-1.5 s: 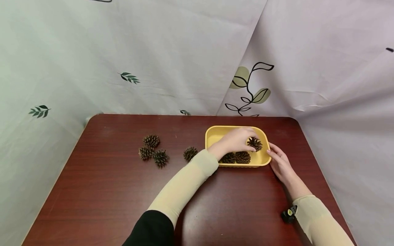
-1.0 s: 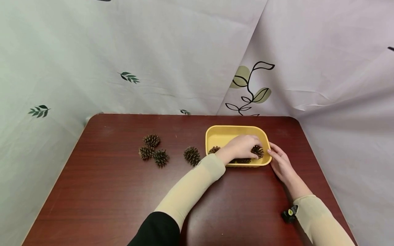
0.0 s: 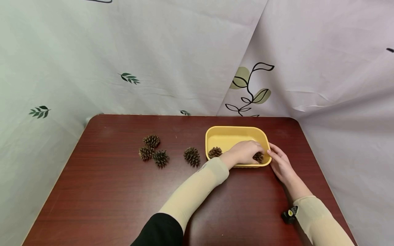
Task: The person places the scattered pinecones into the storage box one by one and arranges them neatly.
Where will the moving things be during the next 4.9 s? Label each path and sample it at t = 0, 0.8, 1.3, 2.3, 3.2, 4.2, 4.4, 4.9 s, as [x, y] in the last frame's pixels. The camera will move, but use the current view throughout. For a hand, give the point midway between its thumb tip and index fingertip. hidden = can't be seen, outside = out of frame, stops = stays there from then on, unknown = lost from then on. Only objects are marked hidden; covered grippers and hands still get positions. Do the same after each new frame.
brown pinecone: [192, 157] [192, 157] [192, 157] [192, 157] [195, 160] [195, 140] [201, 135] [215, 129]
left hand: [261, 161] [252, 152] [229, 145] [196, 157] [193, 162] [196, 141] [202, 136] [217, 130]

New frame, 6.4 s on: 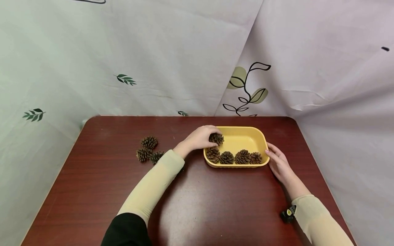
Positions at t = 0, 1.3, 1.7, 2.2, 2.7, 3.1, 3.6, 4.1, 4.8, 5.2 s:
brown pinecone: [156, 157] [156, 157] [156, 157] [156, 157] [156, 157] [156, 157] [156, 157] [159, 160] [160, 159] [166, 150]
left hand: [218, 140] [214, 143] [214, 142] [207, 138] [185, 139] [169, 145] [162, 154] [160, 158] [161, 157] [167, 148]

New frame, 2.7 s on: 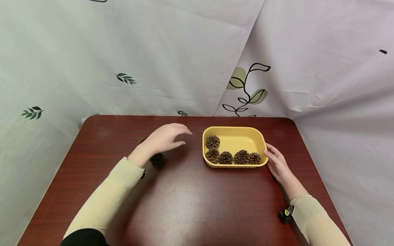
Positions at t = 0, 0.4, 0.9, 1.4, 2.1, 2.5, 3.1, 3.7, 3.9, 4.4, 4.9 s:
brown pinecone: [158, 160] [158, 160] [158, 160] [159, 159] [160, 158] [166, 149] [188, 139] [214, 134] [221, 134] [228, 137] [229, 141]
left hand: [185, 139] [168, 145] [161, 154] [159, 158] [160, 156] [166, 148] [189, 137] [217, 133] [224, 134] [231, 138] [232, 142]

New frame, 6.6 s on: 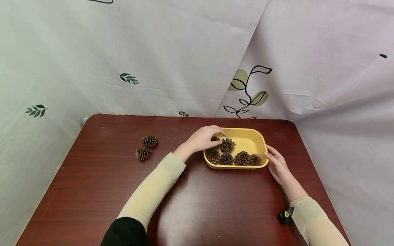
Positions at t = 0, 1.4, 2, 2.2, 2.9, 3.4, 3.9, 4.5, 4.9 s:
brown pinecone: [144, 154] [144, 154] [144, 154] [144, 154] [145, 153] [145, 153] [145, 153] [161, 149] [178, 145]
left hand: [222, 139] [154, 145] [144, 150] [143, 151] [142, 153] [143, 154] [144, 154] [161, 150] [178, 146]

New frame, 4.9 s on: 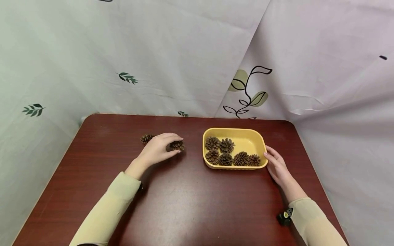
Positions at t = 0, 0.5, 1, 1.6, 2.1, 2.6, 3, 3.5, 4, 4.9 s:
brown pinecone: [177, 146] [197, 139] [214, 133] [235, 135] [243, 139] [243, 143] [242, 145] [240, 146] stops
left hand: [178, 146] [198, 140] [217, 133] [239, 135] [247, 140] [245, 144] [244, 147] [242, 147] [232, 140] [183, 128]

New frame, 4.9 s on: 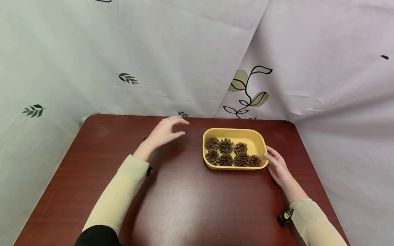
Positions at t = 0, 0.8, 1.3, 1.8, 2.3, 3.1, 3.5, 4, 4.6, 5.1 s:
brown pinecone: [145, 138] [145, 138] [145, 138] [151, 141] [152, 141] [172, 137] [186, 136] [207, 134] [234, 136] [249, 139]
left hand: [183, 128] [147, 132] [142, 138] [143, 139] [144, 139] [166, 135] [181, 134] [201, 132] [232, 135] [247, 138]

